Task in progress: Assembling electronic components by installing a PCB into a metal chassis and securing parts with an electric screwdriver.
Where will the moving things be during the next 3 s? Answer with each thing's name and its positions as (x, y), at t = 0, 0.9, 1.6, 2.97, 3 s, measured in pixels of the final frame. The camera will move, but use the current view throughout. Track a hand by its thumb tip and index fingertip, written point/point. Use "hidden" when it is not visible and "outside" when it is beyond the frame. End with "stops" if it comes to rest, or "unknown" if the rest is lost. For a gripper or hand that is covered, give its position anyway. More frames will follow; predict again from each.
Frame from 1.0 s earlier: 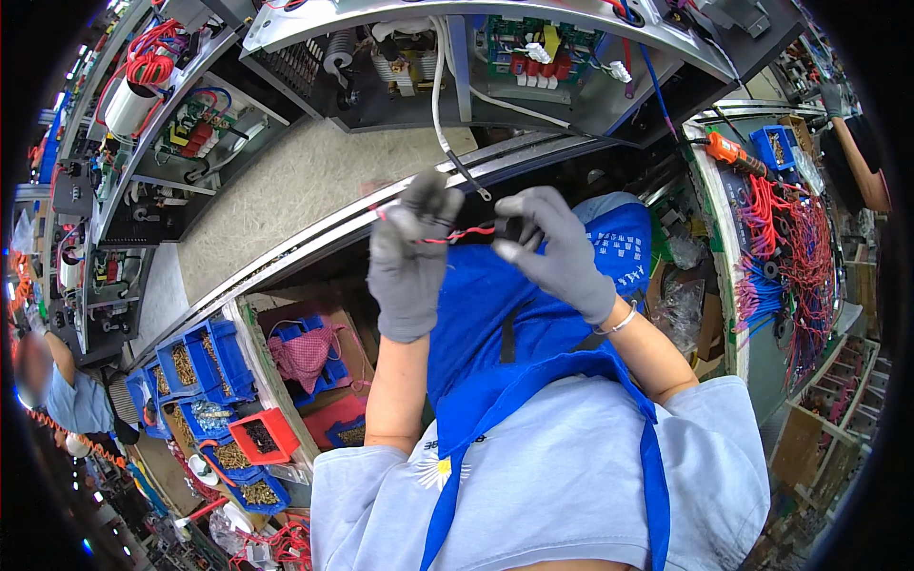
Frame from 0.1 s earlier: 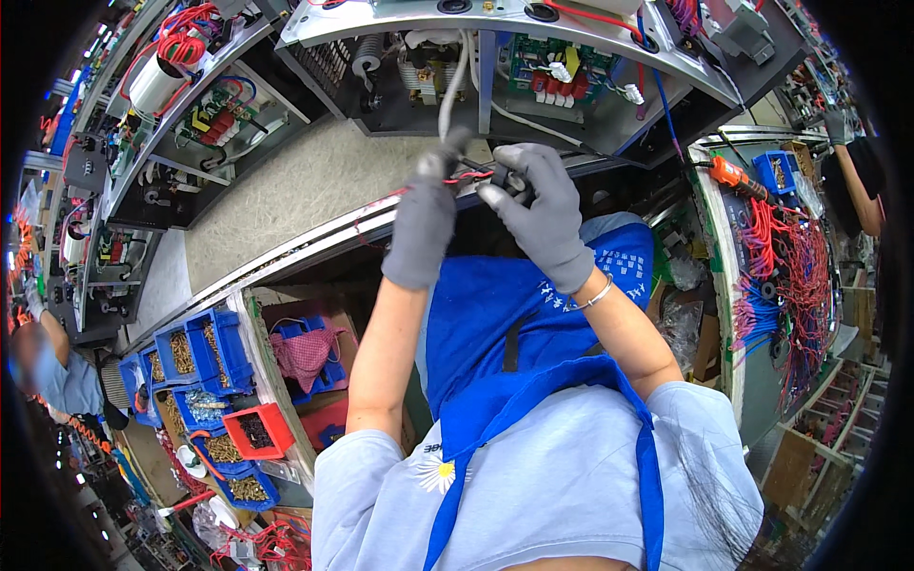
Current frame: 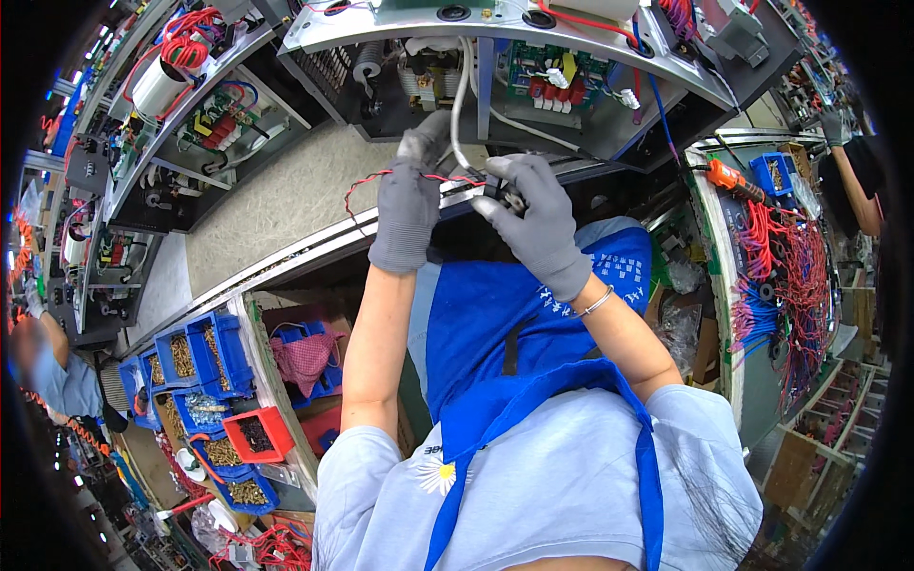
black ring sensor with twisted red wire: (501, 194) (467, 87) (473, 88) (463, 100) (462, 101)
thick white cable with ring terminal: (457, 140) (543, 107) (486, 127) (490, 138) (488, 140)
left hand: (408, 132)/(449, 117) (110, 215)/(100, 198) (419, 90)/(422, 60) (427, 41)/(432, 36) (426, 40)/(429, 34)
right hand: (487, 200)/(493, 163) (626, 114)/(610, 90) (503, 146)/(489, 113) (529, 133)/(508, 122) (527, 133)/(507, 123)

